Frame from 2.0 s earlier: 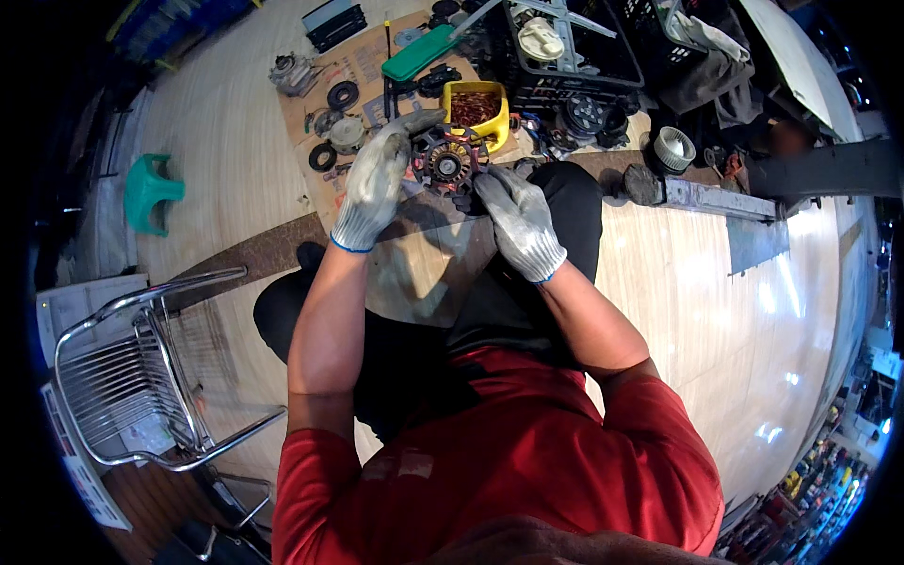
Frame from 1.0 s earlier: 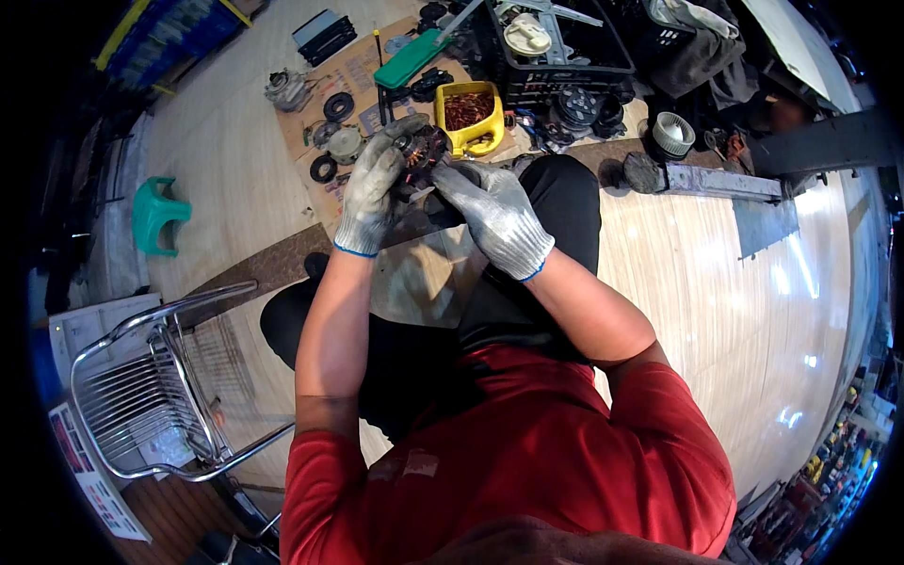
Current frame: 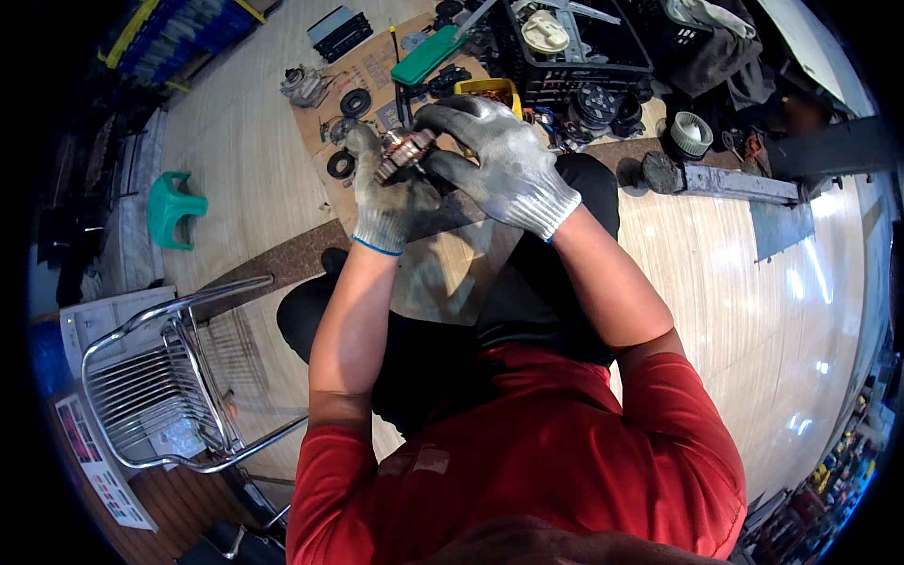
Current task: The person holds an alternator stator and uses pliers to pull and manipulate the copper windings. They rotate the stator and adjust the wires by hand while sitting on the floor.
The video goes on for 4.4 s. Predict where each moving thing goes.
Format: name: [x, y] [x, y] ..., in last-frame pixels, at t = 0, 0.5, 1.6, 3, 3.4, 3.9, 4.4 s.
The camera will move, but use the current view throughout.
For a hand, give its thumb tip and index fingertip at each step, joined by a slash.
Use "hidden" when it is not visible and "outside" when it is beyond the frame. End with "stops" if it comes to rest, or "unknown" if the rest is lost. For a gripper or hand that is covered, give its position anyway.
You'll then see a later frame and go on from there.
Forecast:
round motor stator with copper windings: [405, 153] [432, 162] [436, 177] [436, 173] [433, 168] [438, 143] [438, 147]
left hand: [352, 131]/[407, 123] [379, 121]/[442, 124] [416, 152]/[435, 131] [398, 127]/[444, 129] [387, 123]/[444, 128] [386, 130]/[456, 130] [391, 133]/[461, 140]
right hand: [439, 158]/[430, 111] [462, 169]/[450, 144] [477, 193]/[472, 191] [476, 184]/[471, 190] [474, 185]/[472, 181] [461, 147]/[463, 123] [482, 125]/[471, 115]

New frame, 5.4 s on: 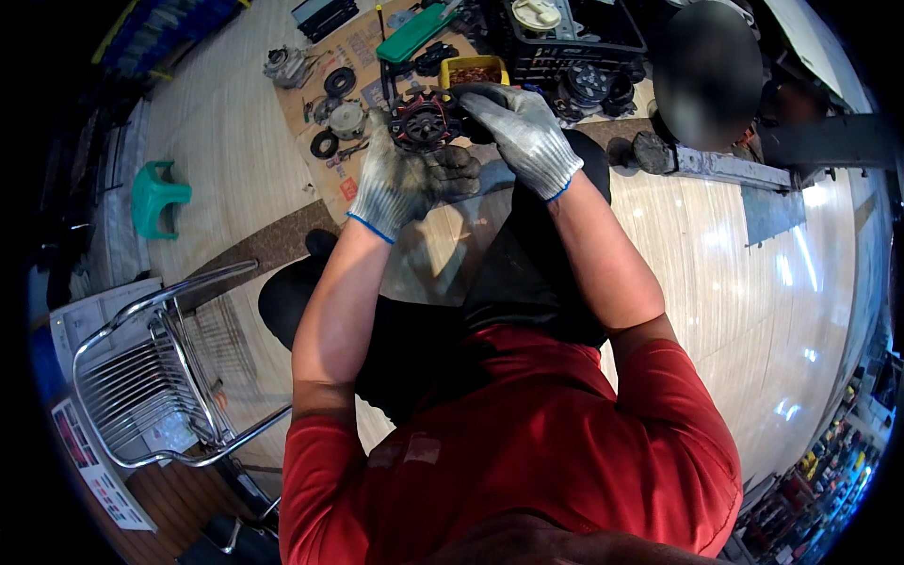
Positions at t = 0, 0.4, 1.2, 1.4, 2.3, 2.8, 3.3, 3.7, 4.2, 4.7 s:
round motor stator with copper windings: [424, 123] [426, 122] [350, 120] [356, 124] [379, 142] [367, 124] [382, 119] [354, 127] stops
yellow-handled pliers: hidden hidden hidden hidden hidden [462, 69] [427, 107] [396, 108] [395, 107] [387, 106]
left hand: [370, 112]/[450, 119] [377, 110]/[454, 127] [298, 116]/[335, 88] [301, 120]/[335, 94] [315, 142]/[362, 119] [292, 122]/[341, 93] [296, 119]/[358, 81] [277, 133]/[330, 99] [290, 131]/[327, 100] [298, 125]/[329, 98]
right hand: [466, 106]/[459, 95] [466, 106]/[461, 95] [456, 53]/[446, 50] [467, 90]/[466, 84] [484, 116]/[492, 117] [478, 72]/[469, 74] [457, 126]/[439, 97] [411, 108]/[402, 98] [400, 132]/[392, 126] [389, 129]/[393, 120]

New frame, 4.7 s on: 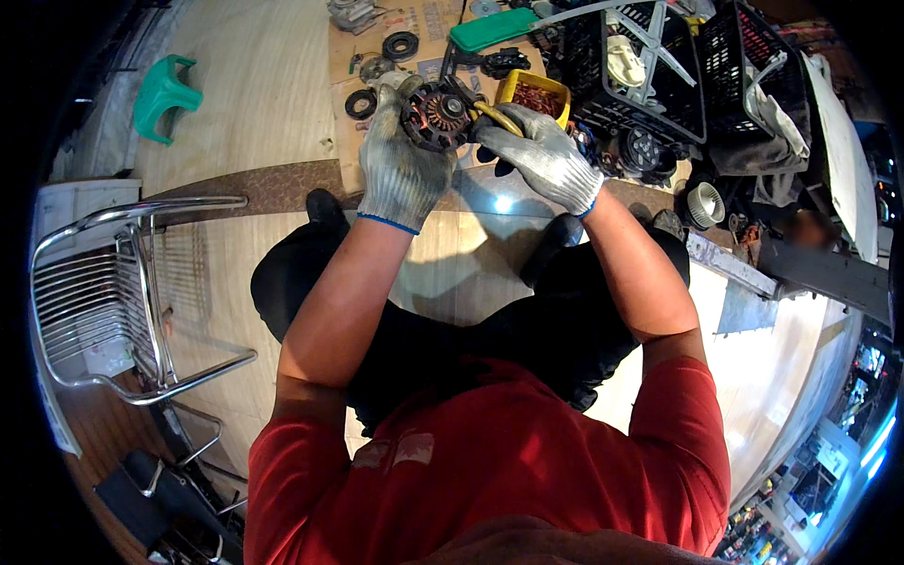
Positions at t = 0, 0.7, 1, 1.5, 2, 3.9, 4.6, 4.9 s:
round motor stator with copper windings: [438, 116] [425, 103] [426, 104] [421, 99] [421, 101] [417, 99] [419, 99] [410, 96]
yellow-handled pliers: [484, 113] [485, 110] [481, 122] [472, 124] [474, 128] [465, 125] stops
left hand: [379, 89]/[421, 73] [365, 81]/[407, 67] [372, 81]/[413, 68] [377, 84]/[398, 62] [392, 89]/[393, 70] [374, 82]/[392, 65] stops
right hand: [482, 142]/[479, 128] [494, 147]/[497, 113] [494, 157]/[503, 124] [482, 161]/[506, 129] [480, 162]/[512, 140] [467, 163]/[506, 137] [476, 158]/[504, 142] [491, 154]/[508, 146]

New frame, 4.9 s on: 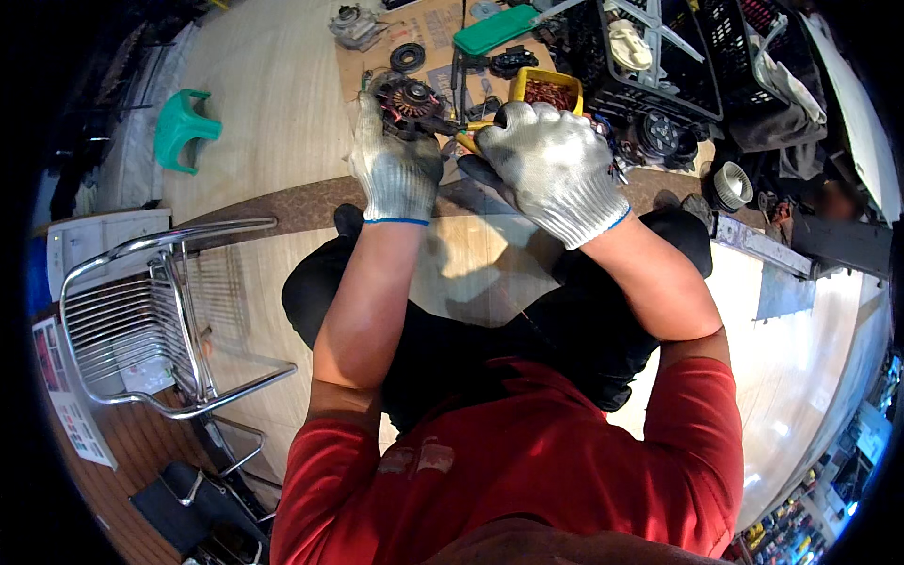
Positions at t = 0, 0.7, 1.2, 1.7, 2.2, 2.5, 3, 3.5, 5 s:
round motor stator with copper windings: [410, 107] [410, 107] [411, 110] [414, 122] [421, 116] [399, 114] [395, 118] [413, 122] [430, 137]
yellow-handled pliers: [463, 133] [461, 131] [459, 133] [451, 139] [478, 121] [469, 134] [500, 94] [522, 78] hidden
left hand: [363, 95]/[386, 77] [362, 98]/[382, 75] [366, 90]/[387, 77] [360, 110]/[394, 91] [379, 101]/[410, 91] [360, 114]/[395, 99] [365, 111]/[391, 99] [371, 105]/[399, 93] [406, 118]/[410, 103]
right hand: [493, 154]/[508, 144] [464, 166]/[497, 141] [490, 149]/[501, 143] [489, 158]/[494, 145] [515, 139]/[520, 124] [512, 145]/[517, 137] [509, 135]/[531, 95] [530, 118]/[549, 77] [561, 143]/[574, 141]

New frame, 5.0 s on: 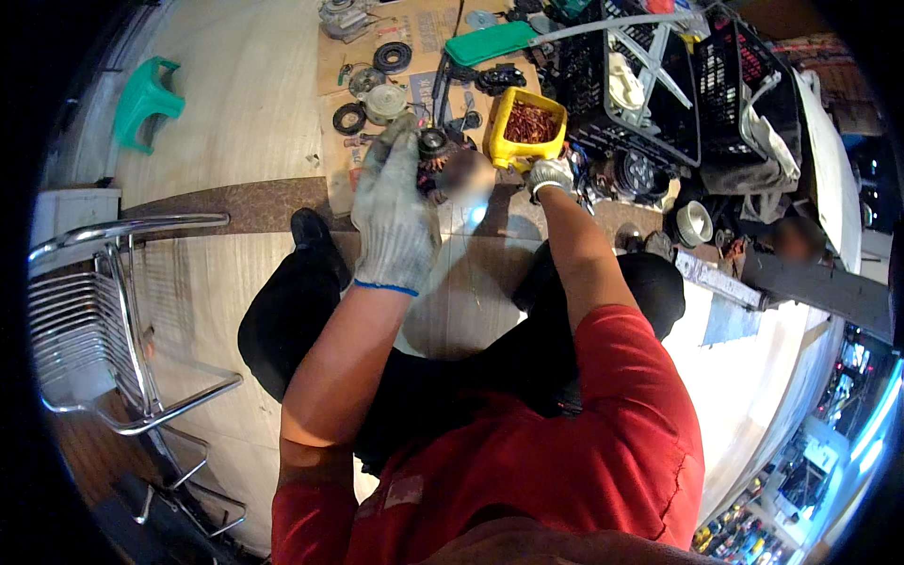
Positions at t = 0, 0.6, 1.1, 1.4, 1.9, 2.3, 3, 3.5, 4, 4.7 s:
round motor stator with copper windings: [441, 158] [447, 144] [442, 146] [437, 141] [425, 152] [446, 152] [467, 159] [409, 135] [414, 132] [446, 152]
left hand: [419, 132]/[425, 114] [422, 125]/[426, 102] [413, 124]/[411, 109] [418, 116]/[418, 105] [392, 122]/[412, 107] [434, 132]/[427, 100] [463, 136]/[453, 103] [386, 110]/[397, 97] [386, 106]/[401, 93] [424, 125]/[428, 106]
right hand: [544, 167]/[556, 167] [607, 53]/[605, 29] [512, 177]/[524, 166] [494, 197]/[509, 188] [579, 149]/[574, 138] [599, 135]/[609, 103] [539, 165]/[531, 140] [521, 207]/[521, 204] [548, 148]/[556, 121] [492, 174]/[498, 133]

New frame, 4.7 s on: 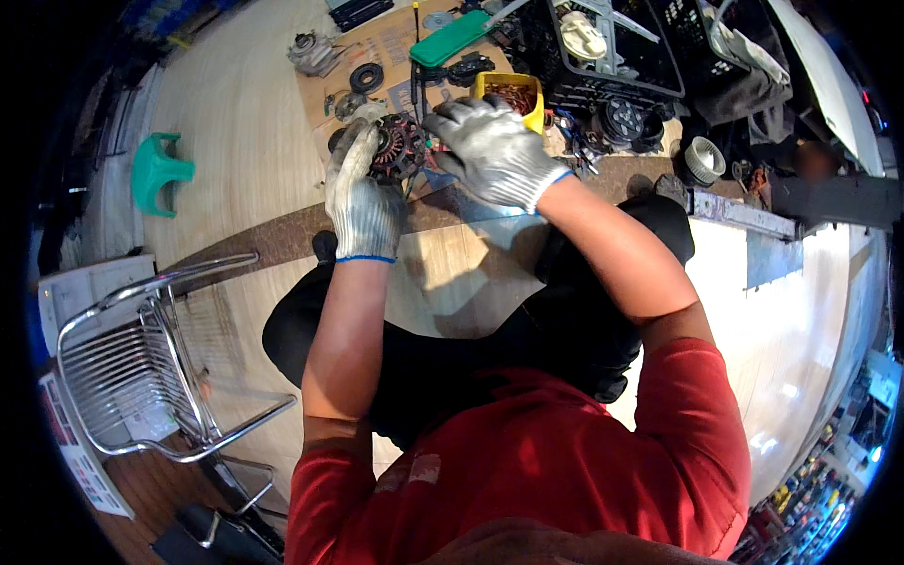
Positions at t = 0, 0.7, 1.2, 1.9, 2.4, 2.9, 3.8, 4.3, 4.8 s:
round motor stator with copper windings: [397, 147] [351, 156] [375, 154] [378, 147] [355, 143] [378, 146] [345, 152] [359, 156] [367, 156]
left hand: [368, 131]/[371, 115] [315, 141]/[329, 134] [344, 138]/[359, 122] [352, 133]/[354, 122] [314, 131]/[333, 120] [340, 134]/[359, 121] [304, 139]/[329, 123] [323, 142]/[342, 120] [335, 143]/[346, 127]
right hand: [444, 154]/[441, 117] [538, 94]/[541, 81] [466, 130]/[464, 84] [476, 164]/[470, 159] [496, 122]/[490, 97] [462, 142]/[458, 116] [546, 76]/[545, 61] [591, 66]/[591, 54] [549, 79]/[550, 44]

